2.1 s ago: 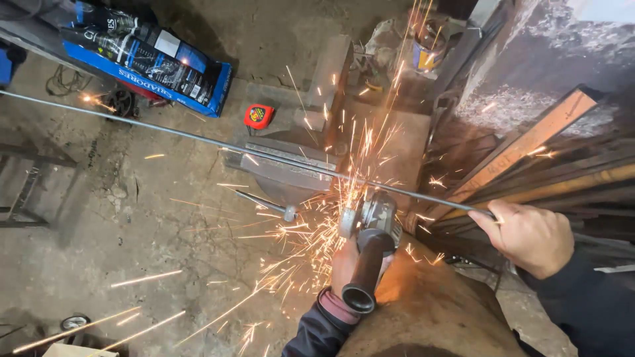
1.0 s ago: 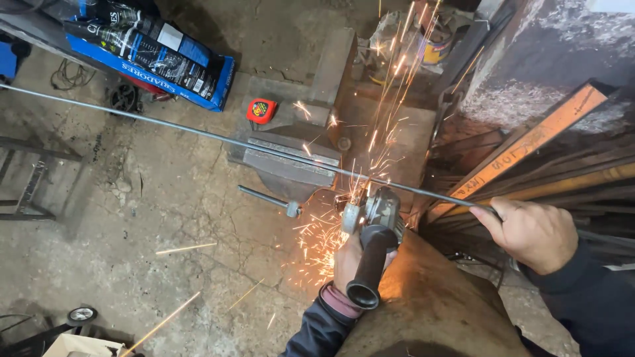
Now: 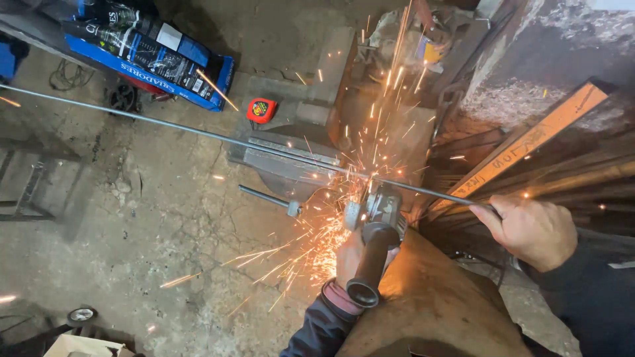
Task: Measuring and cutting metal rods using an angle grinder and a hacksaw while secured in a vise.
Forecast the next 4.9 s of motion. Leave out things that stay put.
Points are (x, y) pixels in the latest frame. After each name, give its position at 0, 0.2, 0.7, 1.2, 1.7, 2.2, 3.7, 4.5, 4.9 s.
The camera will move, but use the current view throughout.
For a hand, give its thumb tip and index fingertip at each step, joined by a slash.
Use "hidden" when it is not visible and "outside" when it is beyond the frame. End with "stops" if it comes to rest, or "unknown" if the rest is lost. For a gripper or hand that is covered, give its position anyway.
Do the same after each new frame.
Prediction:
orange and black angle grinder: (377, 231) (377, 231) (376, 230) (375, 228) (376, 229) (377, 227) (367, 270) (354, 287) (351, 289)
short metal rod piece: (460, 200) (461, 201) (460, 199) (460, 200) (460, 199) (461, 199) (468, 240) (446, 262) (437, 266)
left hand: (399, 250)/(381, 229) (398, 251)/(378, 231) (395, 250)/(372, 223) (397, 249)/(378, 230) (395, 249)/(373, 226) (396, 246)/(374, 225) (376, 293)/(363, 259) (362, 308)/(350, 274) (361, 310)/(347, 270)
right hand: (472, 209)/(500, 215) (474, 210)/(503, 217) (473, 209)/(502, 215) (472, 209)/(502, 217) (473, 208)/(501, 213) (472, 207)/(502, 215) (479, 247)/(496, 246) (461, 275)/(477, 276) (454, 278)/(460, 284)

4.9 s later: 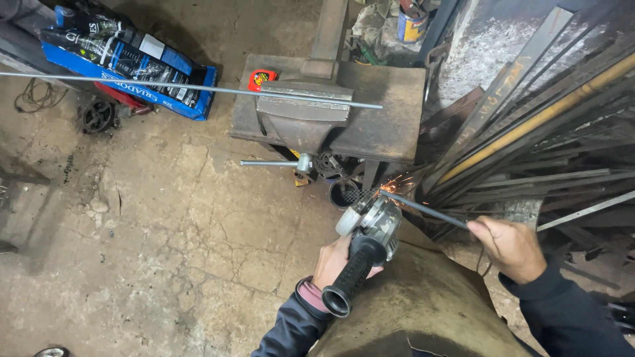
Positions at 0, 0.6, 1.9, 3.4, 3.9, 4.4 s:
orange and black angle grinder: (370, 244) (395, 231) (419, 108) (400, 103) stops
short metal rod piece: (451, 220) (478, 203) (567, 257) (427, 310) hidden hidden
left hand: (381, 268)/(361, 231) (390, 253)/(385, 232) (424, 154)/(399, 130) unknown
right hand: (470, 228)/(476, 235) (498, 213)/(492, 239) (536, 241)/(544, 242) (429, 310)/(435, 312) (413, 295)/(419, 296) (302, 244)/(310, 232)

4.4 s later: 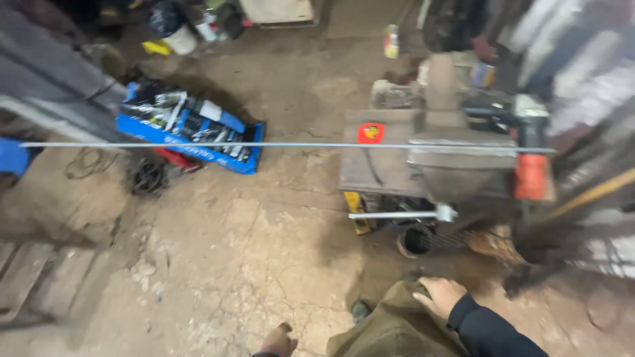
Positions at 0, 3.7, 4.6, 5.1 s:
long metal rod: (293, 145) (452, 170) stops
steel vise handle: (397, 215) (397, 215) (397, 215) (481, 244)
left hand: (296, 340)/(289, 328) (327, 182)/(321, 190) unknown
right hand: (417, 295)/(421, 282) (540, 150)/(583, 149) (551, 186)/(562, 182) (479, 255)/(490, 248)

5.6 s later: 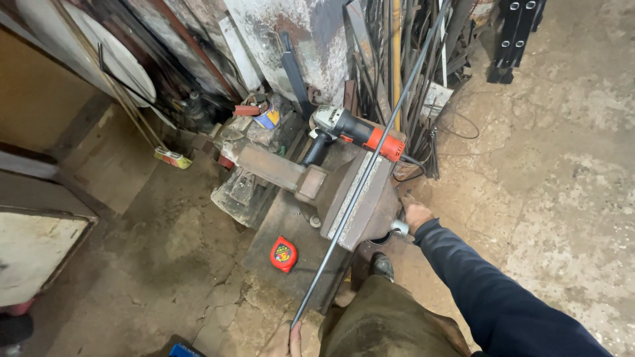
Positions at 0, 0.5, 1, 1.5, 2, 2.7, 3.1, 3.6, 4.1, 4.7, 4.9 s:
red tape measure: (284, 255) (284, 255) (284, 255) (284, 255) (284, 255) (257, 251) (341, 289) (410, 263) (339, 236) (371, 201) (348, 213)
steel vise handle: (403, 212) (408, 210) (406, 214) (381, 266) (391, 262) (369, 277) (407, 228) stops
right hand: (407, 216)/(402, 201) (413, 214)/(409, 200) (411, 219)/(407, 202) (373, 296)/(377, 292) (366, 304)/(370, 301) (373, 299)/(375, 283) (389, 274)/(382, 266) (446, 241)/(444, 231) (479, 1)/(478, 11) (451, 19)/(446, 35) (406, 120)/(397, 112)

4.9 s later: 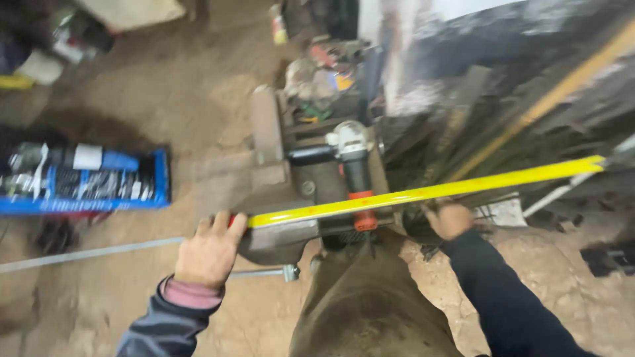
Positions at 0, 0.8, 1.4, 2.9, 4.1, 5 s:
long metal rod: (253, 230) (253, 230) (253, 230) (238, 233) (233, 227) (261, 223)
red tape measure: (233, 224) (237, 244) (188, 318) (187, 217) (187, 217) (162, 270)
steel vise handle: (258, 274) (258, 274) (258, 274) (258, 274) (256, 269) (241, 275)
left hand: (232, 238)/(237, 225) (237, 258)/(251, 234) (201, 321)/(213, 299) (147, 245)/(139, 247) (154, 244)/(143, 243) (167, 278)/(189, 235)
right hand: (434, 205)/(438, 190) (407, 193)/(414, 178) (359, 290)/(364, 280) (350, 259)/(358, 257) (225, 288)/(227, 271) (187, 280)/(201, 266)

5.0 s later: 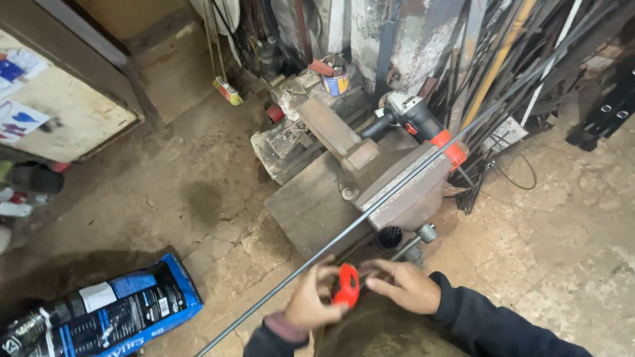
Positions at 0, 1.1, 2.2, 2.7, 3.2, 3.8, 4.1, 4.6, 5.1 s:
red tape measure: (346, 287) (317, 245) (416, 188) (411, 199) (401, 194) (388, 209) (394, 214) (397, 211) (392, 210)
metal-framed hacksaw: hidden hidden hidden (408, 114) (474, 93) (576, 188) (549, 157) (500, 147) (494, 146)
right hand: (368, 287)/(364, 271) outside/(628, 30) (529, 103)/(526, 103) (423, 134)/(418, 129) (474, 120)/(479, 123) (601, 190)/(580, 209) (583, 162)/(554, 185) (537, 164)/(515, 187) (532, 165)/(511, 189)

